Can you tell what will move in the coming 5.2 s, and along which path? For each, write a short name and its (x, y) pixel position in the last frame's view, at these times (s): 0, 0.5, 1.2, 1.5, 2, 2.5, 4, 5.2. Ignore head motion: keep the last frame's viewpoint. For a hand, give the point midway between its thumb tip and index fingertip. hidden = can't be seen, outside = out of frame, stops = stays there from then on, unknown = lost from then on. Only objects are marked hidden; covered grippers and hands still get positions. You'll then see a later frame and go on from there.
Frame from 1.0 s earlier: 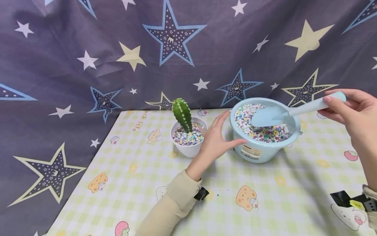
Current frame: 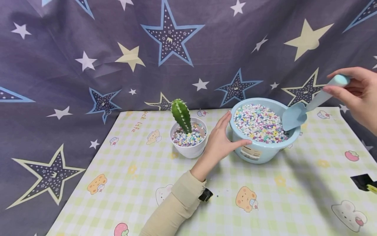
light blue plastic trowel: (312, 106) (301, 112) (285, 117) (286, 116) (283, 116) (289, 117) (289, 114) (272, 109)
right hand: (318, 81) (317, 96) (303, 107) (305, 105) (300, 106) (309, 109) (314, 106) (296, 101)

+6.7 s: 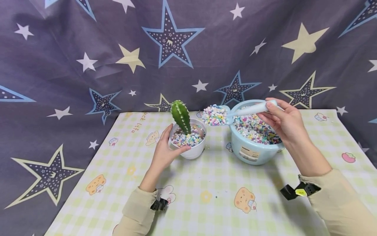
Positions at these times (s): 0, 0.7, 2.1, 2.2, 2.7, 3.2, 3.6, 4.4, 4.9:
light blue plastic trowel: (240, 112) (228, 115) (222, 118) (222, 118) (222, 118) (221, 118) stops
right hand: (260, 102) (247, 103) (236, 104) (236, 104) (235, 103) (233, 103) (232, 103) (230, 103) (229, 102)

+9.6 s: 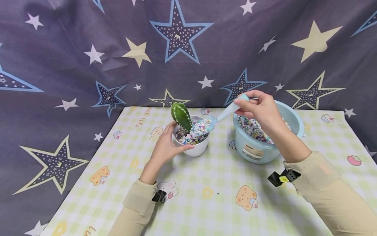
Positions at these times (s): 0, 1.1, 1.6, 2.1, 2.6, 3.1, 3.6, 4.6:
light blue plastic trowel: (219, 119) (217, 119) (215, 119) (213, 117) (214, 117) (215, 116) (223, 113) (247, 107)
left hand: (180, 132) (180, 132) (183, 132) (179, 132) (181, 132) (181, 132) (180, 133) (174, 139)
right hand: (231, 100) (227, 99) (225, 99) (221, 99) (217, 101) (217, 104) (230, 101) (260, 96)

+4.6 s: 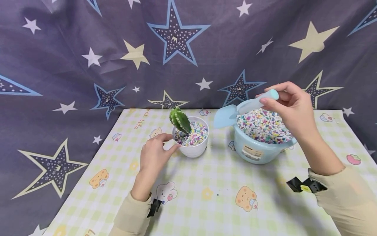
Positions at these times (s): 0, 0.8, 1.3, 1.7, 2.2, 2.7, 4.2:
light blue plastic trowel: (244, 108) (261, 106) (272, 105) (285, 106) (300, 110) (312, 114) (290, 131)
left hand: (173, 141) (197, 144) (215, 133) (226, 126) (234, 124) (236, 124) (237, 125)
right hand: (258, 97) (277, 94) (291, 93) (305, 94) (325, 94) (338, 94) (308, 127)

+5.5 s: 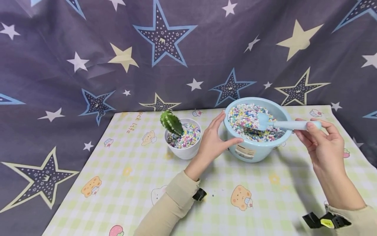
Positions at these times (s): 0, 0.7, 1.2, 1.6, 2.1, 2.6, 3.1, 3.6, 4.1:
light blue plastic trowel: (282, 125) (287, 122) (287, 122) (285, 122) (283, 122) (281, 122) (275, 120) (267, 119) (264, 119)
right hand: (304, 122) (312, 120) (312, 120) (311, 120) (308, 119) (307, 119) (301, 118) (293, 116) (288, 115)

